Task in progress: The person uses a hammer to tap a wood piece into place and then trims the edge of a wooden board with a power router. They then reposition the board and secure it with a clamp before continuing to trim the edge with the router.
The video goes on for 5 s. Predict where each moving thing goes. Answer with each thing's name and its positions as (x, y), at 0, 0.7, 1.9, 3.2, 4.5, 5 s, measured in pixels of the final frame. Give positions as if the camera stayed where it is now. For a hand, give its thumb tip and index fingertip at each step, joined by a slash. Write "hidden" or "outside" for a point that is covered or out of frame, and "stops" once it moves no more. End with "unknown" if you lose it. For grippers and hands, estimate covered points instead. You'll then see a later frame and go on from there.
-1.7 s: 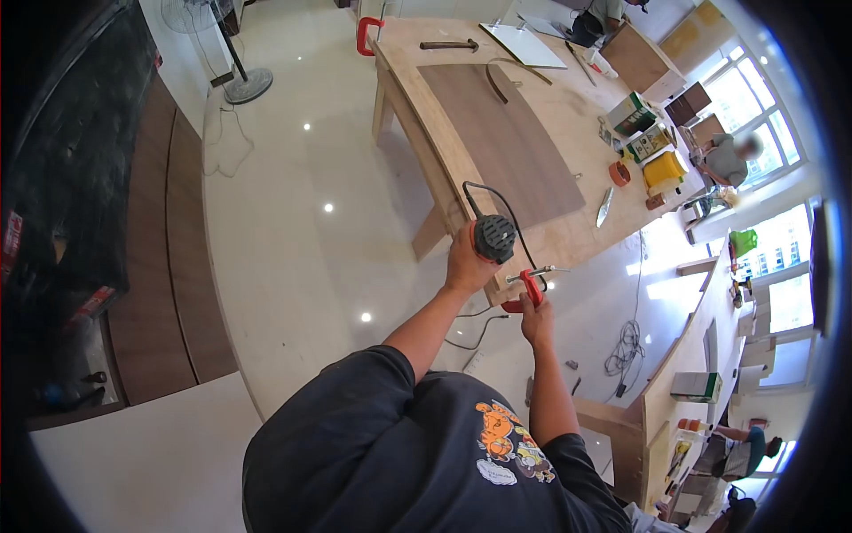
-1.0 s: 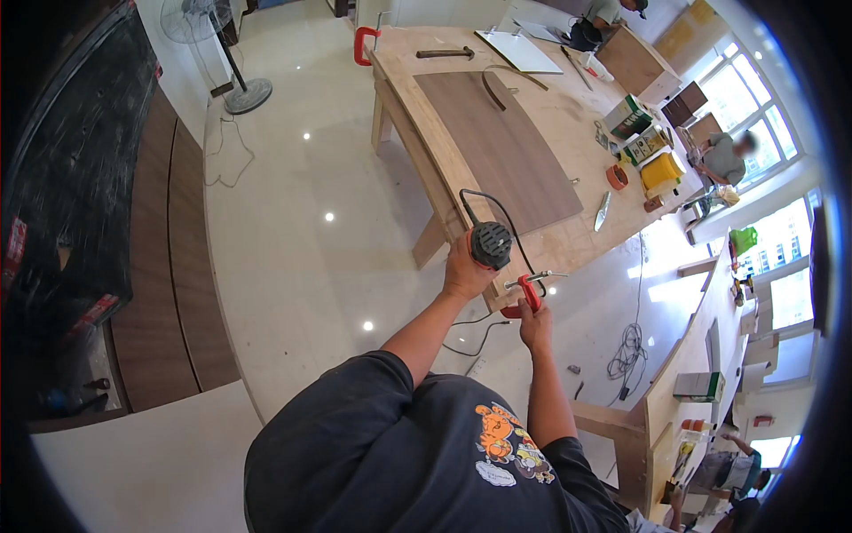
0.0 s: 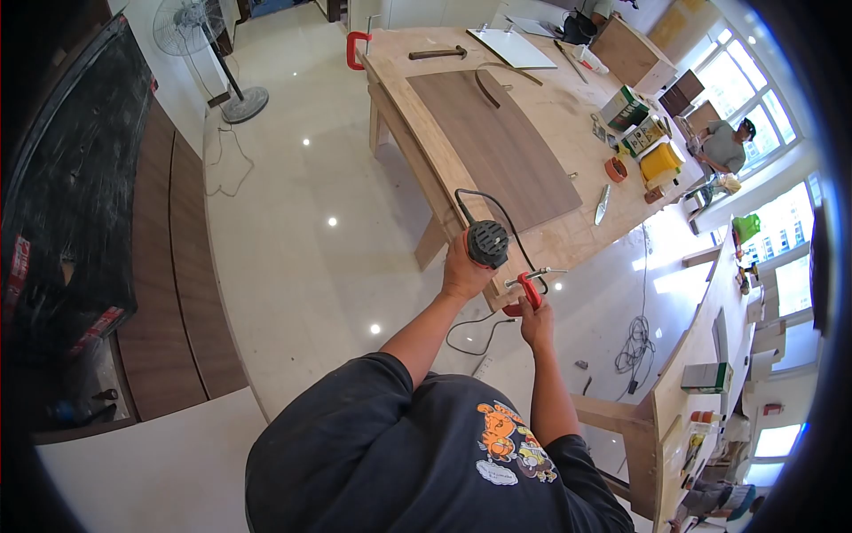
orange and black power trim router: (486, 247) (483, 245) (533, 173) (510, 178) stops
left hand: (496, 262)/(474, 229) (502, 262)/(478, 229) (549, 187)/(545, 165) (524, 161)/(517, 163) (513, 161)/(506, 175) (509, 169)/(504, 180)

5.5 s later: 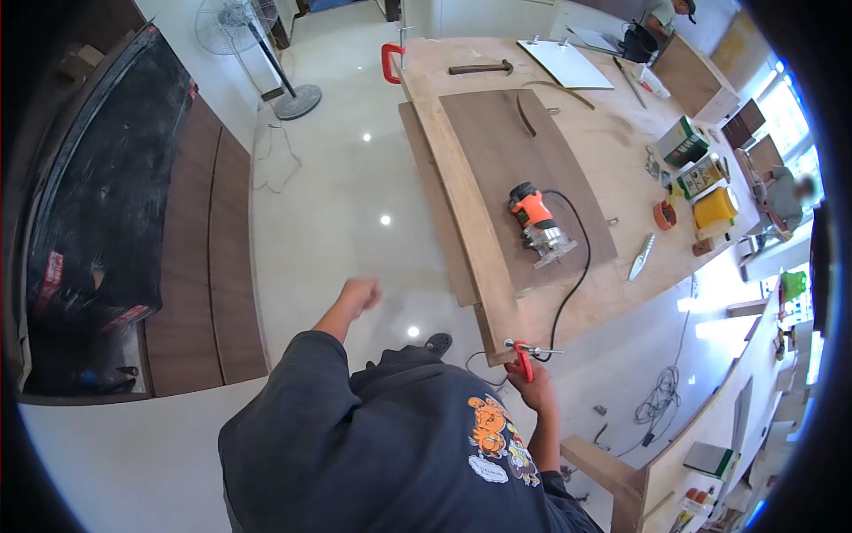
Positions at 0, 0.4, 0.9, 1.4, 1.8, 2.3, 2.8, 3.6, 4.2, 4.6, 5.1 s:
left hand: (376, 283)/(375, 290) (341, 321)/(333, 319) (298, 242)/(295, 245) (291, 238)/(293, 242) (371, 123)/(373, 129) (398, 106)/(400, 112) (391, 102)/(397, 105) (399, 97)/(432, 85) stops
right hand: (509, 379)/(515, 365) (485, 409)/(489, 408) (436, 179)/(452, 170) (436, 171)/(461, 161) (439, 173)/(463, 160) (440, 174)/(463, 162) (434, 163)/(466, 158) (431, 161)/(475, 164) (431, 159)/(474, 162) unknown

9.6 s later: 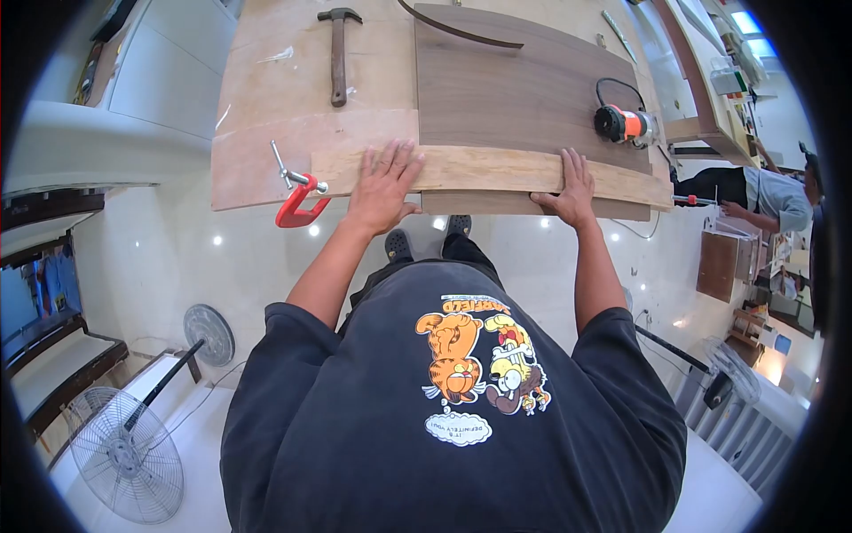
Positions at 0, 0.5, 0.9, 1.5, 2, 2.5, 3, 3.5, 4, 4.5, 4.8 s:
curved brown edge banding strip: (417, 13) (417, 13) (417, 13) (417, 13) (463, 44) (537, 199) (666, 297) (624, 280) (635, 270) (645, 224) (636, 265)
right hand: (535, 198)/(564, 150) (535, 198)/(565, 150) (536, 200)/(566, 151) (525, 60)/(537, 40) (527, 118)/(519, 114) (633, 224)/(623, 218) (659, 296)/(652, 297) (653, 247)/(646, 247) (645, 230)/(638, 233) stops

